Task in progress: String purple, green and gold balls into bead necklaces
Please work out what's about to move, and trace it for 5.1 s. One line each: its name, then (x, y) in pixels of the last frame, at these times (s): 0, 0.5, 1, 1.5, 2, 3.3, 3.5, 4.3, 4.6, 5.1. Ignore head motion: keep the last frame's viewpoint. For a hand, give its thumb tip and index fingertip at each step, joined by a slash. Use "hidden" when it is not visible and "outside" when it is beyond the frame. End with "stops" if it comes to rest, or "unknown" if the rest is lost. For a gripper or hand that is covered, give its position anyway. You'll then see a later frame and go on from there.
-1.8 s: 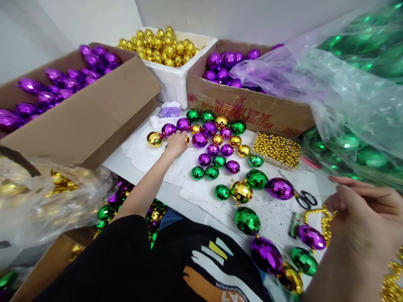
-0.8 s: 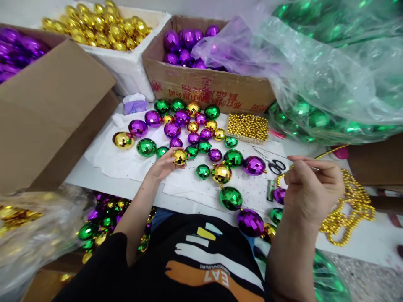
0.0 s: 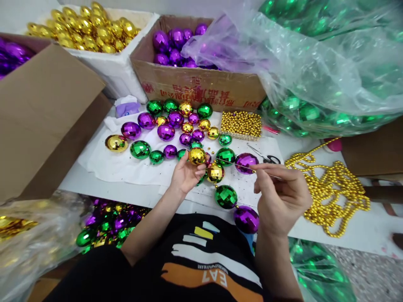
gold faceted ball: (197, 157) (195, 159) (195, 160) (195, 161) (206, 165) (244, 159) (238, 161) (244, 159) (242, 158) (222, 172)
green faceted ball: (202, 177) (202, 177) (202, 177) (202, 177) (202, 177) (202, 177) (202, 177) (202, 177) (195, 177) (174, 153)
long threading needle: (246, 167) (227, 173) (224, 174) (222, 178) (215, 174) (228, 146) (224, 147) (233, 144) (233, 145) (198, 159)
left hand: (190, 149)/(200, 153) (186, 149)/(201, 156) (184, 150)/(200, 156) (184, 153)/(201, 157) (197, 154)/(214, 160) (217, 133)/(217, 132) (211, 131)/(211, 130) (205, 162)/(205, 157) (192, 184)/(202, 173) (166, 150)/(178, 149)
right hand: (257, 171)/(263, 174) (243, 183)/(249, 182) (241, 187)/(246, 188) (234, 190)/(237, 189) (220, 184)/(216, 182) (251, 167)/(251, 169) (246, 168)/(246, 169) (249, 167)/(251, 169) (248, 167)/(250, 169) (231, 178)/(233, 180)

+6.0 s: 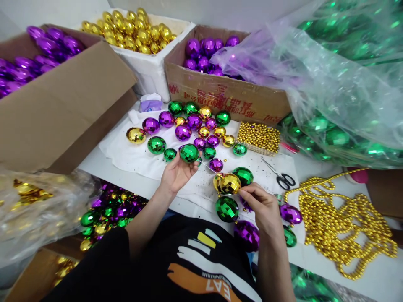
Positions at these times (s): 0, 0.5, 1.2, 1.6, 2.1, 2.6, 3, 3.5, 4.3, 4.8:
gold faceted ball: (230, 185) (225, 183) (223, 184) (234, 183) (275, 168) (278, 152) (283, 156) (288, 209) (271, 214) (268, 211)
green faceted ball: (189, 154) (196, 158) (203, 164) (218, 163) (265, 150) (282, 160) (302, 163) (287, 196) (268, 198) (266, 199)
long threading needle: (210, 169) (210, 170) (214, 174) hidden hidden hidden hidden (262, 160) (242, 161) (244, 163)
small gold spacer bead: hidden hidden hidden hidden hidden hidden hidden (230, 142) (224, 148) (227, 146)
left hand: (180, 150)/(194, 149) (188, 154)/(199, 154) (196, 161)/(206, 156) (210, 152)/(216, 152) (271, 114)/(270, 118) (298, 107)/(299, 111) (230, 160)/(232, 160) (227, 142)/(228, 136) (223, 146)/(218, 142) (229, 149)/(225, 136)
right hand: (239, 191)/(239, 192) (233, 188)/(233, 191) (231, 191)/(235, 185) (244, 188)/(246, 186) (288, 172)/(286, 172) (285, 153)/(278, 154) (314, 151)/(306, 152) (279, 173)/(269, 166) (264, 177)/(253, 172) (260, 177)/(251, 175)

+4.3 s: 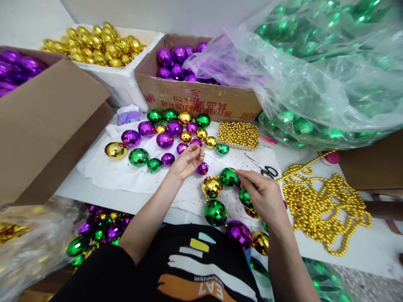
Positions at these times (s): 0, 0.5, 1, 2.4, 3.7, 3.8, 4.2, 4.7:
gold faceted ball: (252, 211) (248, 208) (245, 206) hidden (258, 201) (258, 199) (257, 171) (218, 155)
green faceted ball: (246, 196) (245, 197) (241, 194) (229, 202) (245, 189) (245, 186) (243, 154) (238, 122)
purple faceted ball: (201, 169) (201, 169) (204, 167) (199, 160) (241, 168) (241, 164) (248, 124) (289, 46)
long threading needle: (220, 163) (223, 165) (235, 159) (214, 176) hidden hidden (337, 9) hidden
strand of large purple, green and gold balls: (215, 212) (216, 212) (217, 213) (216, 214) (222, 215) (223, 214) (231, 223) hidden
small gold spacer bead: (203, 153) (204, 151) (241, 171) (221, 183) hidden hidden hidden (252, 91)
left hand: (202, 150)/(197, 147) (205, 154)/(202, 141) (208, 174)/(209, 165) (193, 161)/(197, 154) (288, 103)/(306, 118) (290, 101)/(304, 111) (273, 127)/(267, 114) unknown
right hand: (242, 176)/(232, 172) (238, 176)/(231, 175) (241, 175)/(242, 177) (224, 186)/(222, 190) (239, 154)/(238, 157) (240, 151)/(242, 157) (256, 92)/(270, 110) unknown

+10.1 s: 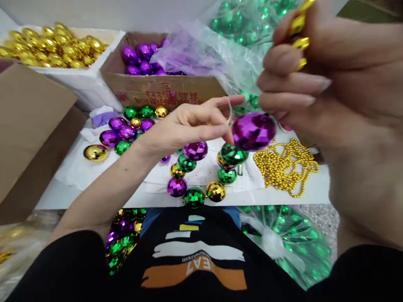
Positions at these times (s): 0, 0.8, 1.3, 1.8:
gold faceted ball: (224, 159) hidden hidden (243, 139)
green faceted ball: (234, 153) (182, 180) (215, 142) (252, 142)
purple faceted ball: (254, 131) (201, 175) (230, 135) (269, 132)
strand of large purple, green and gold balls: (194, 198) (197, 198) (204, 201) (213, 211)
short string of small gold beads: hidden (240, 75) (299, 23) hidden
left hand: (229, 126)/(219, 138) (219, 165)/(214, 171) (184, 135)/(185, 143) (191, 115)/(191, 125)

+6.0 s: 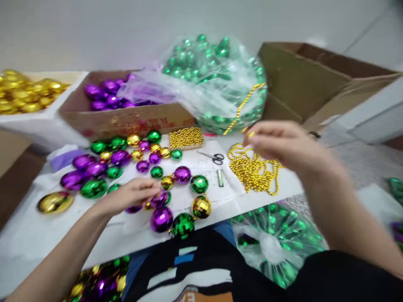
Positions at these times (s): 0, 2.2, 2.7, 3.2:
green faceted ball: hidden (152, 194) (144, 206) (132, 225)
purple faceted ball: (159, 200) (165, 179) (131, 217) (139, 206)
strand of large purple, green and gold balls: (183, 226) (172, 244) (168, 242) (167, 249)
short string of small gold beads: (242, 107) (206, 206) (168, 213) (164, 207)
left hand: (165, 188)/(156, 198) (189, 141)/(191, 146) (158, 190)/(157, 198) (176, 168)/(173, 176)

